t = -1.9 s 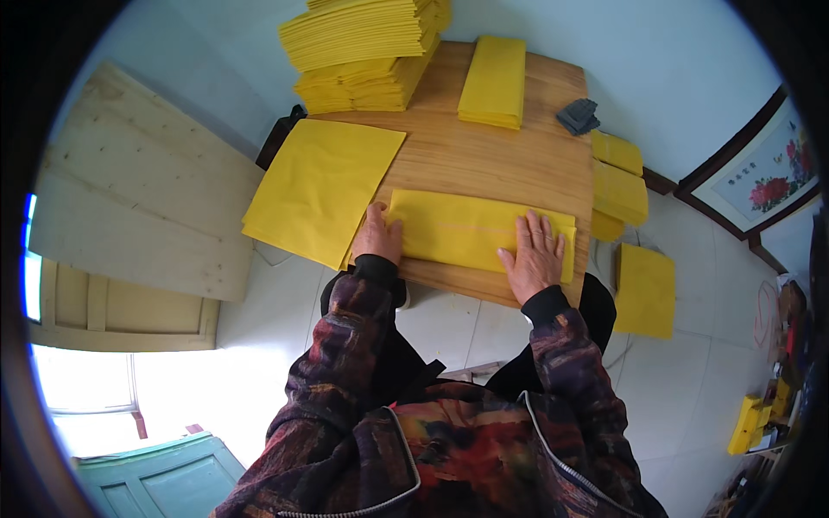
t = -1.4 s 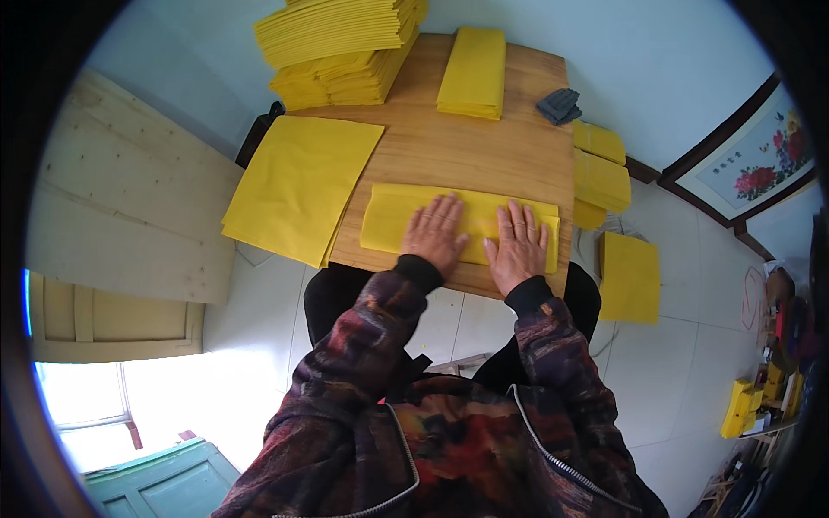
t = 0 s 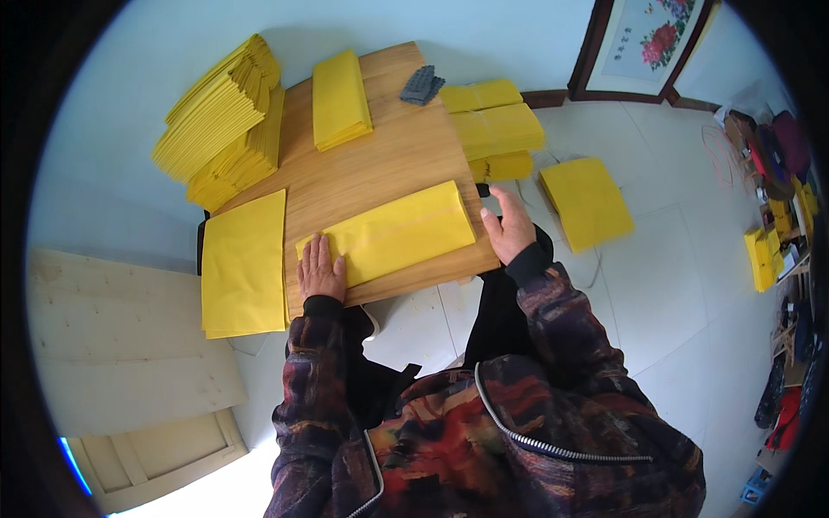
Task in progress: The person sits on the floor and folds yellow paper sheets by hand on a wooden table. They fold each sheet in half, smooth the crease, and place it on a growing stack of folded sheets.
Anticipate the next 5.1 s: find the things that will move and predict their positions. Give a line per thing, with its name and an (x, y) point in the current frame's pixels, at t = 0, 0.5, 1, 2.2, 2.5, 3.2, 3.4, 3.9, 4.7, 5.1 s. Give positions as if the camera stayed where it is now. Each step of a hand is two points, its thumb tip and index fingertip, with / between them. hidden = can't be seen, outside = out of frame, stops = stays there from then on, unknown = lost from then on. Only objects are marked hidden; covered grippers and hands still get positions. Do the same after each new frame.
folded yellow paper bundle: (386, 236) (395, 248) (405, 263) (384, 298) (356, 261) (334, 172) (340, 174) (396, 254) (384, 234) (393, 233)
right hand: (483, 211)/(491, 190) (463, 303)/(460, 302) (427, 277)/(425, 273) (409, 304)/(395, 291) (380, 280)/(364, 260) (373, 194)/(366, 180) (375, 200)/(371, 189) (399, 266)/(395, 266) (402, 235)/(392, 216) (400, 238)/(391, 208)

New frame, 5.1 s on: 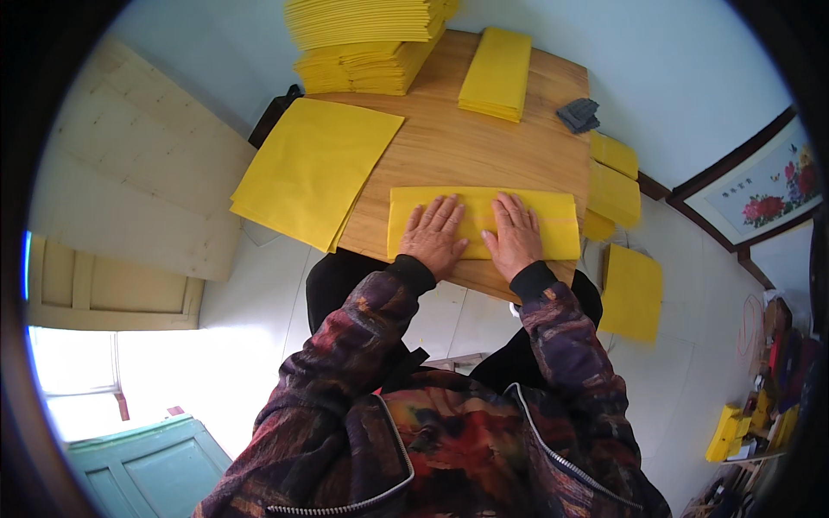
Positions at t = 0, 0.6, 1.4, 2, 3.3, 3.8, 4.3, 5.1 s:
folded yellow paper bundle: (483, 224) (483, 225) (485, 223) (479, 222) (480, 224) (481, 219) (475, 218) (499, 260)
left hand: (461, 242)/(458, 206) (452, 242)/(450, 206) (460, 238)/(454, 203) (424, 212)/(413, 181) (418, 212)/(410, 181) (505, 246)/(503, 209) (418, 218)/(409, 185) (439, 277)/(432, 275)
right hand: (485, 233)/(495, 202) (485, 224)/(502, 191) (527, 220)/(541, 192) (526, 219)/(542, 193) (480, 223)/(501, 192) (529, 220)/(547, 191) (528, 218)/(547, 192) (495, 301)/(502, 295)

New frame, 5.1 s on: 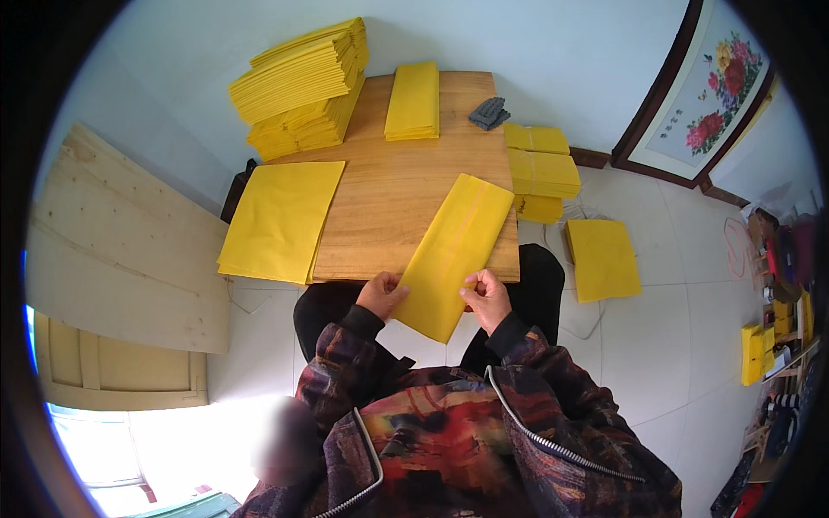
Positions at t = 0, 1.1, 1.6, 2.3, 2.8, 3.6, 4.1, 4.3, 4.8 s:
folded yellow paper bundle: (453, 256) (410, 94) (412, 99) stops
left hand: (405, 286)/(401, 288) (395, 113)/(399, 109) (397, 116)/(398, 114) (399, 117)/(397, 116) (387, 117)/(390, 120) (391, 125)/(389, 125) (400, 132)/(395, 130) (397, 207)/(397, 195) (289, 295)/(275, 287)
right hand: (460, 292)/(465, 286) (426, 106)/(425, 106) (428, 110)/(430, 106) (429, 114)/(437, 107) (432, 107)/(441, 109) (433, 107)/(438, 116) (455, 122)/(457, 126) (456, 159)/(457, 160) (326, 276)/(314, 262)

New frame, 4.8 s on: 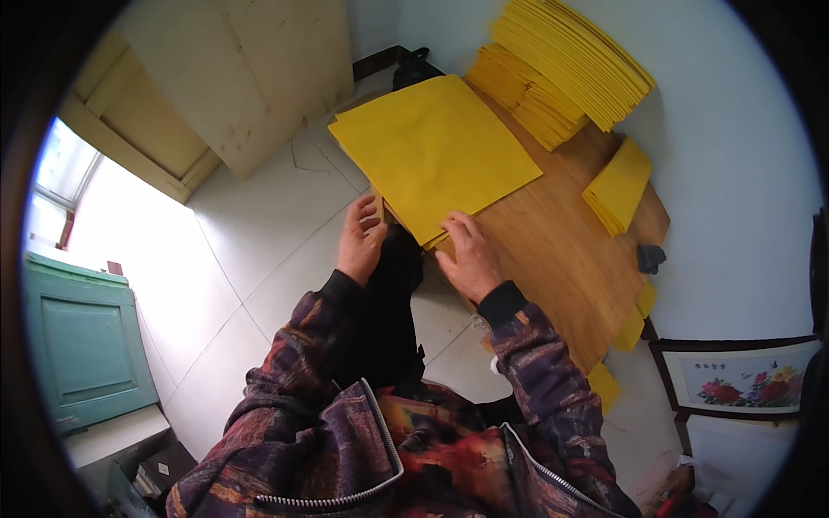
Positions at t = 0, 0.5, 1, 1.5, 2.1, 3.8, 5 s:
stack of flat yellow paper sheets: (434, 152) (432, 153) (431, 152) (431, 154) (438, 155) (450, 165) (450, 169)
left hand: (383, 225)/(375, 201) (404, 219)/(390, 192) (408, 208)/(389, 186) (406, 220)/(405, 189) (393, 207)/(408, 206) (417, 242)/(440, 212) (437, 232)/(445, 221)
right hand: (441, 251)/(444, 229) (438, 230)/(441, 217) (447, 220)/(446, 212) (443, 223)/(442, 218) (603, 298)/(606, 293) (458, 260)/(459, 247) (467, 222)/(471, 226)

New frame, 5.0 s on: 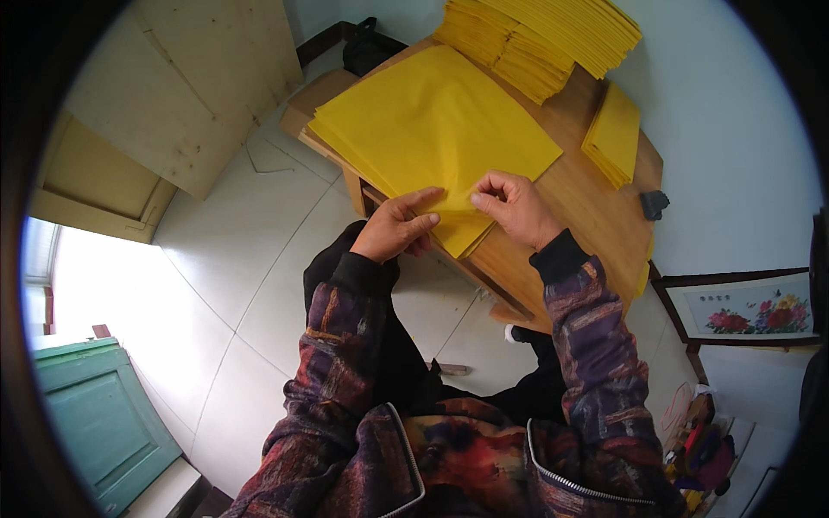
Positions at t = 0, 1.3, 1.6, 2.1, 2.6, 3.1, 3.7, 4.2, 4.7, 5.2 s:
stack of flat yellow paper sheets: (438, 140) (438, 138) (436, 137) (418, 150) (428, 149) (429, 144) (430, 152) stops
left hand: (438, 215)/(442, 200) (339, 126)/(306, 111) (359, 170)/(352, 134) (393, 225)/(416, 188) (400, 226)/(416, 216) (407, 221)/(422, 210) (418, 205)/(419, 203) (415, 202)/(418, 204) (417, 216)/(423, 208) (417, 203)/(419, 201)
right hand: (471, 199)/(475, 202) (485, 209)/(492, 191) (515, 161)/(526, 139) (490, 123)/(498, 96) (488, 229)/(487, 221) (473, 238)/(474, 233) (480, 235)/(482, 218) (470, 257)/(475, 252) (475, 234)/(485, 226) (466, 264)/(461, 250)

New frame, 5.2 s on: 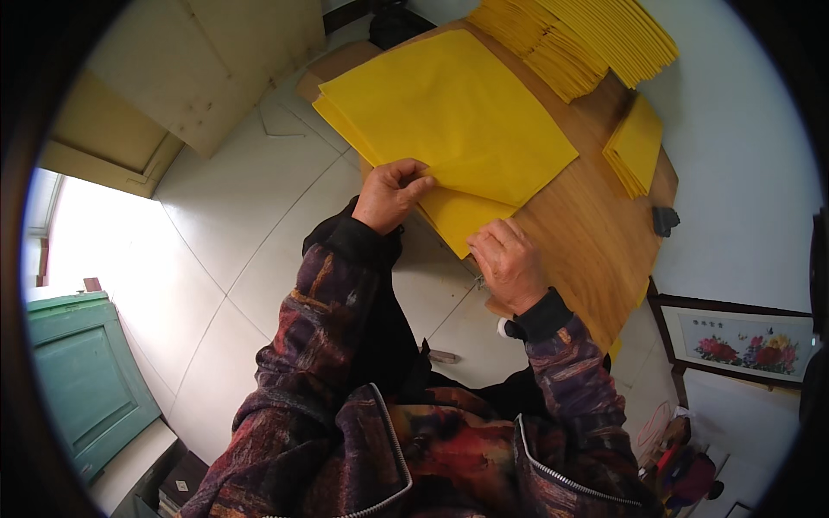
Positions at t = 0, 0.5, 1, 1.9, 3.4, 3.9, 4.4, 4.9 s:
right hand: (474, 251)/(472, 236) (477, 245)/(472, 236) (477, 236)/(486, 232) (476, 244)/(474, 236) (656, 228)/(662, 231) (490, 252)/(488, 233) (480, 238)/(474, 229) (483, 228)/(488, 225)

